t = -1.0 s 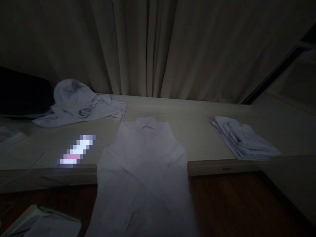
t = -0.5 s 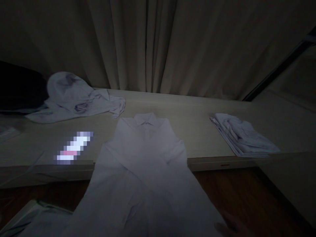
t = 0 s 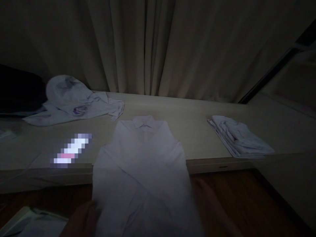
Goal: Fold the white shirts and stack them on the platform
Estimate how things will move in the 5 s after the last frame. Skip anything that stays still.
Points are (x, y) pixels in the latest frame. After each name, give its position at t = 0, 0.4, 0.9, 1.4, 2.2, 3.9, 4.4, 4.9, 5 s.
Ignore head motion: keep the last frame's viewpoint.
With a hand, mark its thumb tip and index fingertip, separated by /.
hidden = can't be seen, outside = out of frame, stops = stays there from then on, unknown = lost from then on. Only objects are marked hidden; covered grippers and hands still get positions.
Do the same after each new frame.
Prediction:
white collared shirt with crossed sleeves: (142, 176) (143, 177) (143, 177) (143, 177) (144, 162) hidden hidden (147, 176) (147, 175)
left hand: (99, 214)/(100, 205) (121, 193)/(121, 180) (121, 188)/(120, 176) (121, 190)/(121, 177) unknown
right hand: (194, 185)/(191, 181) (172, 177)/(171, 166) (171, 176)/(170, 167) (171, 176)/(171, 167) (162, 131)/(164, 126) unknown

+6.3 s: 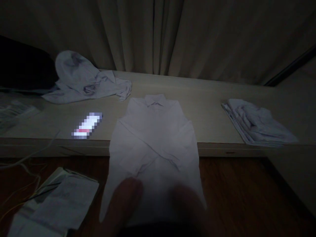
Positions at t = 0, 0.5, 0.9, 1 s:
left hand: (139, 191)/(141, 190) (160, 178)/(162, 180) (173, 172)/(175, 167) (174, 171)/(176, 166)
right hand: (175, 196)/(172, 196) (181, 168)/(180, 170) (185, 169)/(183, 171) (184, 170)/(182, 171)

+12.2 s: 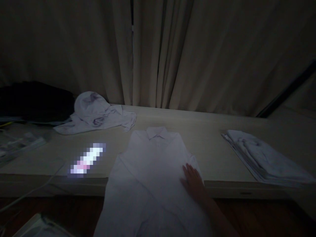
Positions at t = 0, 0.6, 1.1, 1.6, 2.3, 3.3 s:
white collared shirt with crossed sleeves: (153, 192) (153, 192) (153, 192) (153, 192) (149, 201) (150, 201)
right hand: (182, 179)/(183, 168) (183, 180)/(185, 167) (196, 220)/(196, 206) (196, 229)/(190, 219) (191, 232)/(189, 223) (190, 220)/(188, 216)

